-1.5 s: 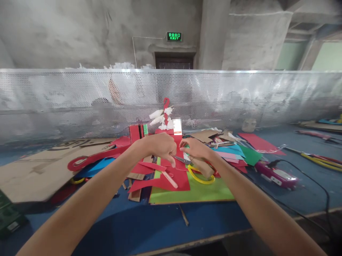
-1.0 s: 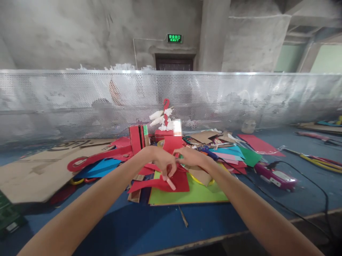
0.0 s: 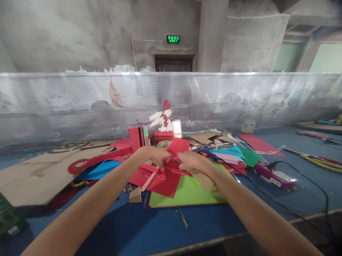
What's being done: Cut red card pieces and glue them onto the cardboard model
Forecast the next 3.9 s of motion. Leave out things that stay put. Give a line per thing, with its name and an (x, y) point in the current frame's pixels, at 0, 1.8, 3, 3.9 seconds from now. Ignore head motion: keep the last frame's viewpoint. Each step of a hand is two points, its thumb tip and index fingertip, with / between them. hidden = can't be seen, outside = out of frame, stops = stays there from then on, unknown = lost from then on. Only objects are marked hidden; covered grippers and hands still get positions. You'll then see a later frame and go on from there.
cardboard strip with green label: (203, 179) (206, 176) (201, 181) (192, 157)
pink pen: (150, 180) hidden hidden (134, 170)
left hand: (159, 170)/(167, 164) (132, 171)/(132, 168) (153, 171)/(153, 173) (140, 160)/(139, 157)
right hand: (182, 167)/(179, 163) (173, 159)/(175, 163) (174, 168)/(167, 167) (185, 139)/(184, 138)

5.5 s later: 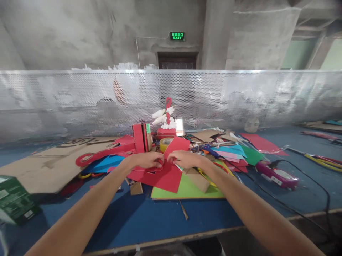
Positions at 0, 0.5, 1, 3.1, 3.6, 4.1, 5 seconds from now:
large red card sheet: (170, 171) (169, 170) (170, 170) (170, 168) (170, 168) (170, 168) (161, 160)
cardboard strip with green label: (198, 179) (199, 178) (198, 178) (194, 176) (181, 159) (182, 150) (177, 145)
red card offcut strip: (142, 173) (138, 169) (136, 172) (124, 177) (131, 162) hidden hidden
left hand: (161, 166)/(161, 167) (147, 155)/(151, 155) (160, 165)/(159, 162) (137, 169)/(138, 164) (127, 143)/(137, 145) unknown
right hand: (174, 162)/(168, 163) (174, 162)/(169, 165) (174, 164)/(169, 165) (185, 159)/(184, 156) (187, 141)/(184, 143) (190, 141)/(187, 136) (187, 134)/(189, 129)

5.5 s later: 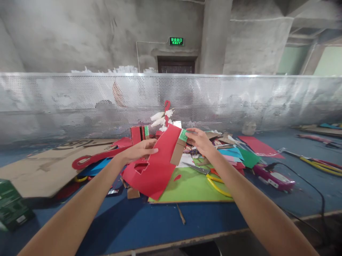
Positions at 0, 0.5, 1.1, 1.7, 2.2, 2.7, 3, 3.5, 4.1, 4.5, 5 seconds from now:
large red card sheet: (159, 165) (157, 169) (150, 157) (141, 167) (140, 160) (138, 175) (144, 163) (140, 162) (141, 162) (141, 162) (143, 160)
cardboard strip with green label: (179, 148) (179, 144) (175, 148) (165, 165) (165, 157) (167, 170) (170, 168) stops
left hand: (160, 151)/(164, 147) (165, 148)/(169, 143) (139, 164)/(143, 164) (122, 172)/(118, 168) (124, 165)/(121, 166) (155, 168)/(150, 165) (165, 177)/(164, 175) (162, 174)/(169, 172) (161, 176)/(170, 170) (160, 178)/(171, 168) (158, 172)/(171, 168)
right hand: (185, 133)/(187, 131) (184, 131)/(186, 129) (185, 136)/(187, 133) (177, 157)/(176, 152) (178, 151)/(176, 146) (179, 159)/(176, 155) (181, 164)/(178, 161) (190, 165)/(187, 165) (186, 169)/(181, 167) (186, 165)/(182, 166) (187, 165)/(182, 167)

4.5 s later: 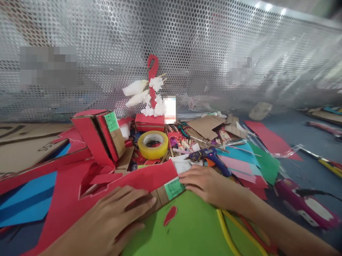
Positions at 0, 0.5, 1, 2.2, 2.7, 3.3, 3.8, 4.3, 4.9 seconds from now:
large red card sheet: (99, 198) (101, 193) (106, 191) (110, 190) (109, 188) (110, 203) stops
cardboard strip with green label: (163, 195) (160, 200) (160, 206) (165, 207) (165, 207) (162, 211) (163, 209) (176, 204) (180, 202)
left hand: (139, 221)/(158, 202) (135, 216)/(158, 205) (131, 229)/(157, 210) (135, 218)/(158, 208) (136, 218)/(159, 209) (134, 219)/(156, 213) (135, 223)/(155, 213) (179, 239)/(173, 221) (182, 245)/(186, 210)
right hand: (185, 188)/(177, 187) (187, 190)/(177, 192) (188, 204)/(182, 197) (195, 189)/(183, 193) (190, 211)/(182, 203) (189, 211)/(182, 204) (189, 209)/(181, 204) (190, 201)/(181, 201) (211, 155)/(212, 158)

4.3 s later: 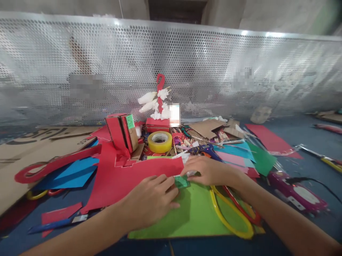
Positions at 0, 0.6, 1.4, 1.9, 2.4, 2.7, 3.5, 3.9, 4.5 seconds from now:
large red card sheet: (128, 178) (128, 178) (128, 178) (128, 178) (138, 179) (144, 180) (125, 182) stops
cardboard strip with green label: (176, 183) (179, 180) (167, 182) (150, 188) (159, 186) (153, 187) (159, 184) (168, 180) (170, 179)
pink pen: hidden hidden hidden hidden hidden (101, 180) (170, 147) (186, 158) (186, 159)
left hand: (177, 207)/(173, 195) (179, 208)/(184, 188) (184, 222)/(183, 187) (187, 225)/(180, 192) (186, 224)/(182, 188) (186, 224)/(178, 193) (184, 220)/(182, 187) (182, 214)/(183, 187) (180, 211)/(185, 188)
right hand: (187, 180)/(180, 180) (205, 147)/(207, 150) (156, 152)/(156, 155) (95, 182)/(71, 197) unknown

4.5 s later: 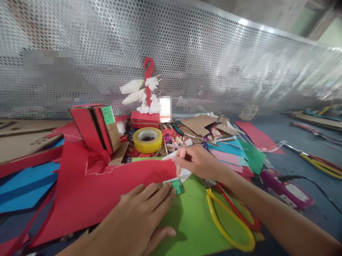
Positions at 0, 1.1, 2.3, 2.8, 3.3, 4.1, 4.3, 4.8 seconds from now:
cardboard strip with green label: (160, 187) (158, 188) (142, 200) (139, 202) (139, 203) (140, 206) (140, 206) (139, 203)
pink pen: (180, 162) (179, 163) (128, 183) (120, 188) (109, 189) (101, 201) (103, 202) (104, 194)
left hand: (172, 228)/(178, 196) (175, 235)/(176, 196) (187, 247)/(173, 193) (188, 245)/(174, 193) stops
right hand: (172, 159)/(179, 171) (172, 161)/(177, 173) (121, 187)/(122, 196) (112, 192)/(112, 201) (100, 198)/(108, 198) (94, 212)/(105, 211) (96, 212)/(108, 209) (98, 205)/(110, 203)

